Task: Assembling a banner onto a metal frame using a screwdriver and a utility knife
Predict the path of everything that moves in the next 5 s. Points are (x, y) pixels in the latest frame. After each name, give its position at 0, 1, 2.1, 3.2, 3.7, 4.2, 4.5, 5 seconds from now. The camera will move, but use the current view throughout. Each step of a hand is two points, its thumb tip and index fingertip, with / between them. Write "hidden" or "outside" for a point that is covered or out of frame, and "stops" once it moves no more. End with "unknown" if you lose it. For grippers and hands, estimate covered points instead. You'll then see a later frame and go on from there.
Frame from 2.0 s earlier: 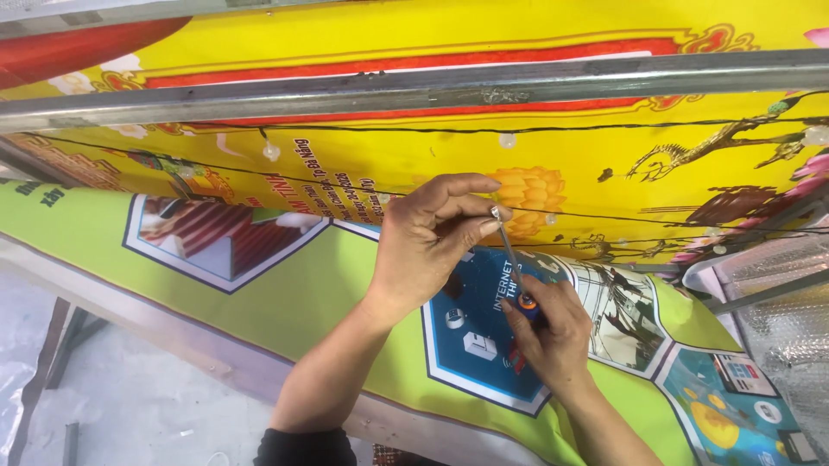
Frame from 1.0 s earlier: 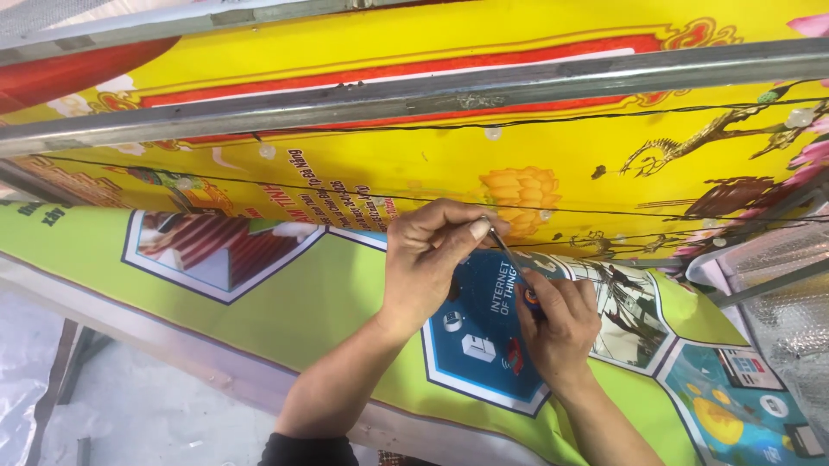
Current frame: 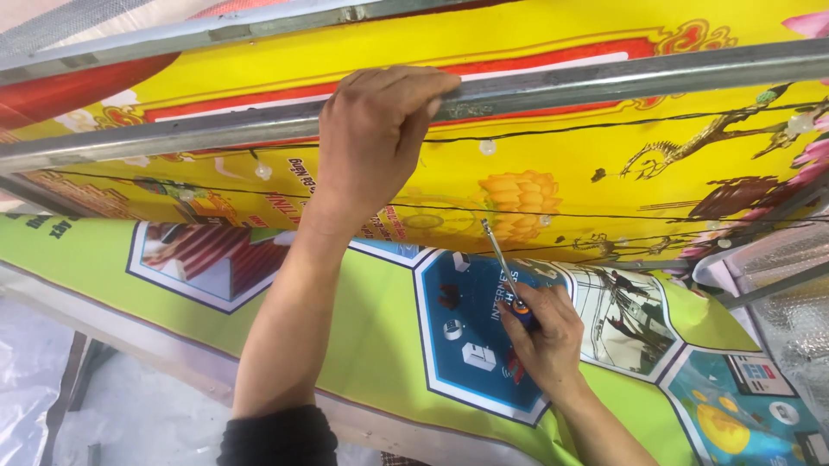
blue-handled screwdriver: (506, 276) (530, 281) (558, 317) hidden hidden hidden hidden (524, 178)
green printed banner with white back: (382, 330) (382, 330) (382, 330) (356, 330) (288, 293) (414, 291) (417, 282) (413, 268)
left hand: (434, 101)/(454, 82) (452, 101)/(453, 92) (439, 123)/(424, 111) (354, 395)/(365, 385) (432, 227)/(432, 235) (411, 187)/(417, 196) (420, 188)/(417, 191) (418, 155)/(413, 163)
right hand: (502, 308)/(509, 285) (511, 310)/(521, 286) (532, 314)/(549, 290) unknown

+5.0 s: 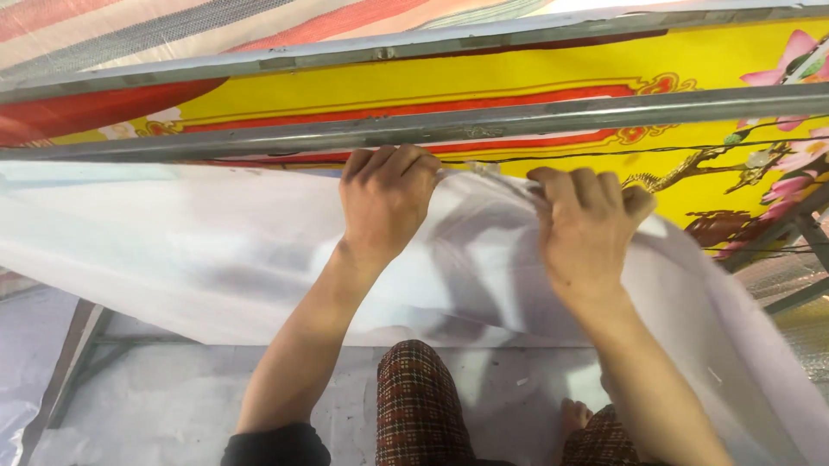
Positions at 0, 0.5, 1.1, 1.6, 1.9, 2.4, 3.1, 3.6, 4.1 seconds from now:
blue-handled screwdriver: (528, 189) (546, 124) (556, 147) (584, 96) (586, 84) (593, 81) (579, 233) (738, 141) (622, 105)
green printed banner with white back: (427, 265) (423, 239) (419, 245) (430, 232) (422, 230) (434, 233) (440, 241) (457, 239) (458, 239)
left hand: (435, 164)/(430, 171) (445, 128)/(421, 133) (461, 130)/(434, 133) (461, 122)/(429, 127) (451, 124)/(423, 131) (471, 116)/(456, 97) (504, 124)/(459, 115) (515, 126)/(449, 134) (517, 123)/(441, 139)
right hand: (536, 186)/(542, 168) (543, 129)/(565, 129) (551, 130)/(582, 137) (555, 115)/(610, 125) (557, 112)/(611, 119) (550, 100)/(604, 110) (616, 213)/(595, 180) (741, 142)/(742, 93) (606, 103)/(625, 106)

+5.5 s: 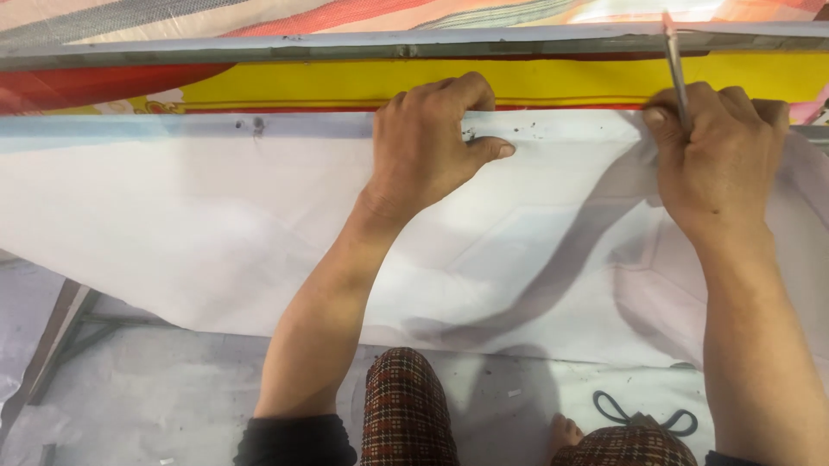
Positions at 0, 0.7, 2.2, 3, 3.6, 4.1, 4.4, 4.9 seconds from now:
blue-handled screwdriver: (683, 110) (551, 125) (535, 123) (561, 112) (572, 115) (581, 114) (579, 117) (517, 363)
green printed banner with white back: (460, 239) (455, 236) (434, 230) (437, 241) (449, 262) (427, 261) (449, 263) (465, 260)
left hand: (502, 150)/(478, 112) (509, 151)/(484, 106) (491, 128)/(461, 126) (464, 100)/(451, 89) (483, 184)/(440, 137) (408, 182)/(346, 138) (513, 153)/(478, 56) (529, 150)/(502, 81)
right hand: (652, 104)/(659, 109) (556, 126)/(567, 87) (526, 137)/(544, 126) (533, 118)/(550, 130) (538, 122)/(552, 137) (539, 119)/(552, 129) (544, 129)/(552, 127) (534, 316)/(517, 276)

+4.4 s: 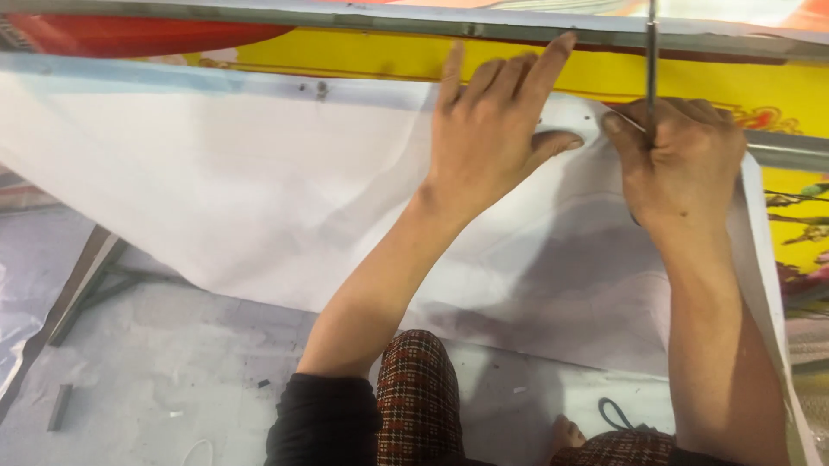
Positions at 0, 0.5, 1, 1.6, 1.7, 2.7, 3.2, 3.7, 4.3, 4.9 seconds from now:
blue-handled screwdriver: (650, 110) (552, 351) outside outside outside outside outside (806, 447) (633, 239) (541, 292)
green printed banner with white back: (492, 246) (471, 243) (479, 249) (480, 246) (479, 247) (491, 246) (472, 262) (459, 262) (463, 248) (454, 283)
left hand: (573, 142)/(557, 36) (589, 141)/(574, 66) (610, 136)/(558, 82) (567, 138)/(548, 93) (575, 140)/(546, 92) (593, 145)/(556, 103) (571, 156)/(570, 171) (557, 157)/(550, 169) (543, 149)/(538, 161) (485, 242)/(475, 241)
right hand: (611, 120)/(619, 118) (574, 308)/(563, 266) outside outside outside outside unknown

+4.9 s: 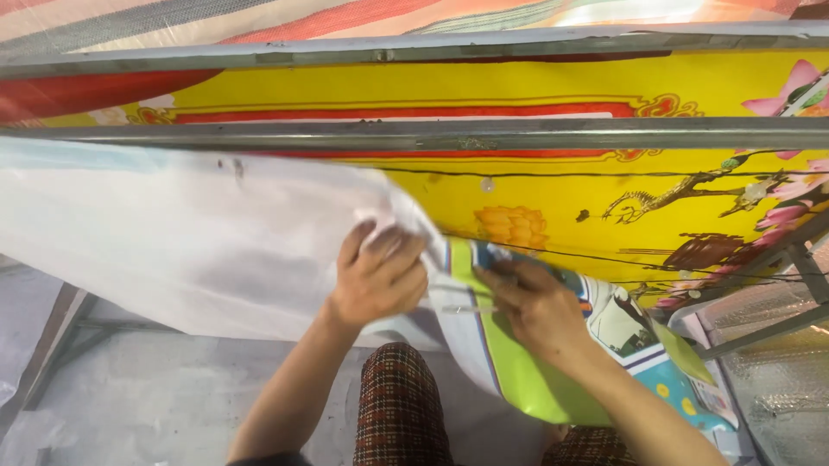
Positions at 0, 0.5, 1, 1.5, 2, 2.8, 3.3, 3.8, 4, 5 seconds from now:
blue-handled screwdriver: (492, 298) (466, 420) (499, 465) (548, 427) (545, 417) (632, 393) (641, 9) (505, 19) (500, 14) (528, 8)
green printed banner with white back: (421, 298) (351, 359) (361, 349) stops
left hand: (426, 258)/(418, 258) (258, 441)/(275, 456) (305, 338)/(315, 338) (367, 143)/(356, 114) (400, 180)/(409, 177) (410, 31)/(413, 64) (411, 35)/(410, 26) (399, 30)/(400, 29) (387, 35)/(391, 13) (391, 39)/(395, 27)
right hand: (493, 293)/(478, 272) (432, 433)/(407, 427) (482, 420)/(465, 416) (521, 431)/(501, 427) (522, 421)/(497, 424) (604, 398)/(582, 389) (680, 22)/(650, 10) (504, 37)/(522, 20) (508, 24)/(530, 28) (534, 29)/(545, 30)

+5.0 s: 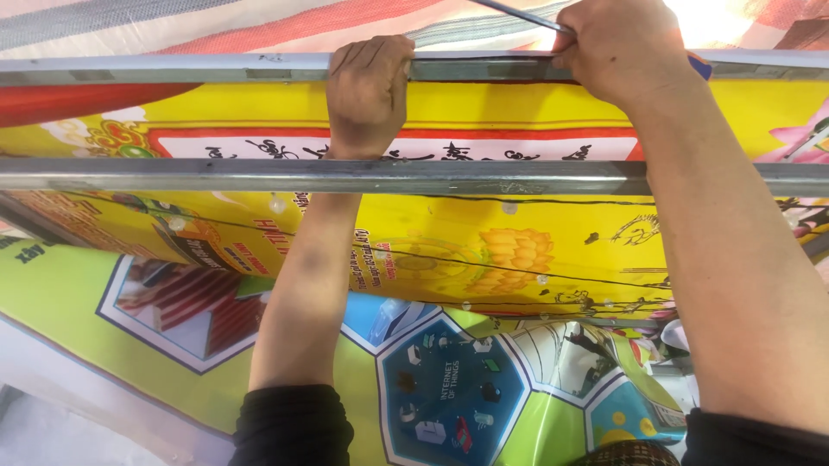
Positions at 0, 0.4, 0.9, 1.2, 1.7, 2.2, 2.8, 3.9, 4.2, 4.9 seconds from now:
blue-handled screwdriver: (557, 27) (555, 36) (632, 38) (653, 32) (653, 24) (630, 32) (642, 31) (616, 36) (620, 66) (620, 60)
left hand: (409, 64)/(414, 52) (518, 85)/(523, 45) (530, 81)/(544, 42) (538, 87)/(540, 48) (606, 56)/(609, 44) (568, 81)/(587, 48) (360, 81)/(357, 57) (457, 92)/(463, 49) (469, 87)/(472, 46) (503, 95)/(513, 51)
right hand: (563, 50)/(575, 52) (572, 52)/(583, 55) (642, 72)/(635, 45) (657, 48)/(659, 44) (660, 45)/(663, 39) (646, 46)/(659, 46) (652, 46)/(663, 48) (649, 57)/(613, 30) (658, 85)/(602, 50) (635, 72)/(624, 73)

